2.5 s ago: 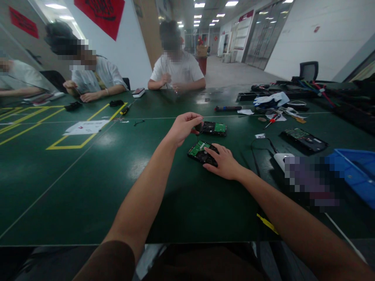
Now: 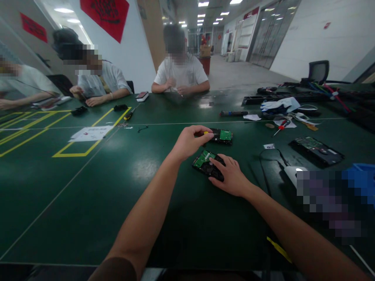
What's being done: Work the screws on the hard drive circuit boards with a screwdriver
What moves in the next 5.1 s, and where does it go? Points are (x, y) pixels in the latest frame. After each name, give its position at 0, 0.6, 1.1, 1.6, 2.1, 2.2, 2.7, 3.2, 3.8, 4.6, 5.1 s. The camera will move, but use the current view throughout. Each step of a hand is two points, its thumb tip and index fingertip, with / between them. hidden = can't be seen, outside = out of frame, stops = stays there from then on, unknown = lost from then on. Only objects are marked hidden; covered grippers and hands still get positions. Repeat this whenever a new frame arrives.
black and yellow screwdriver: (203, 135) (206, 136) (213, 142) (214, 143) (213, 144) (211, 140) (210, 144) (207, 145) (208, 141) (209, 137) (206, 139)
left hand: (214, 134)/(214, 134) (214, 141)/(216, 139) (219, 146)/(221, 142) (221, 146)/(220, 143) (216, 144)/(217, 142) (214, 143)/(214, 142) (215, 146)/(215, 144) (212, 140)/(210, 141) (215, 144)/(216, 141) (210, 136)/(214, 135) (210, 133)/(217, 129)

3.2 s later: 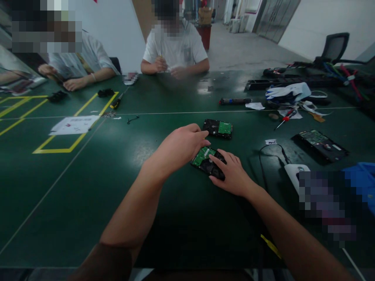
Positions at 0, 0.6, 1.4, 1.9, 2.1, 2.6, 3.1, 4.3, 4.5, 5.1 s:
black and yellow screwdriver: (203, 145) (204, 141) (206, 136) (202, 139) (201, 137) (201, 131) (202, 130) (200, 130) (201, 127) (205, 128)
left hand: (208, 141)/(207, 140) (213, 146)/(213, 141) (206, 135)/(211, 134) (207, 132)/(215, 127) (210, 131)/(214, 129) (204, 129)/(206, 124) (202, 125)/(208, 122) (207, 127)/(209, 123) (212, 130)/(205, 123) (205, 126)/(211, 121)

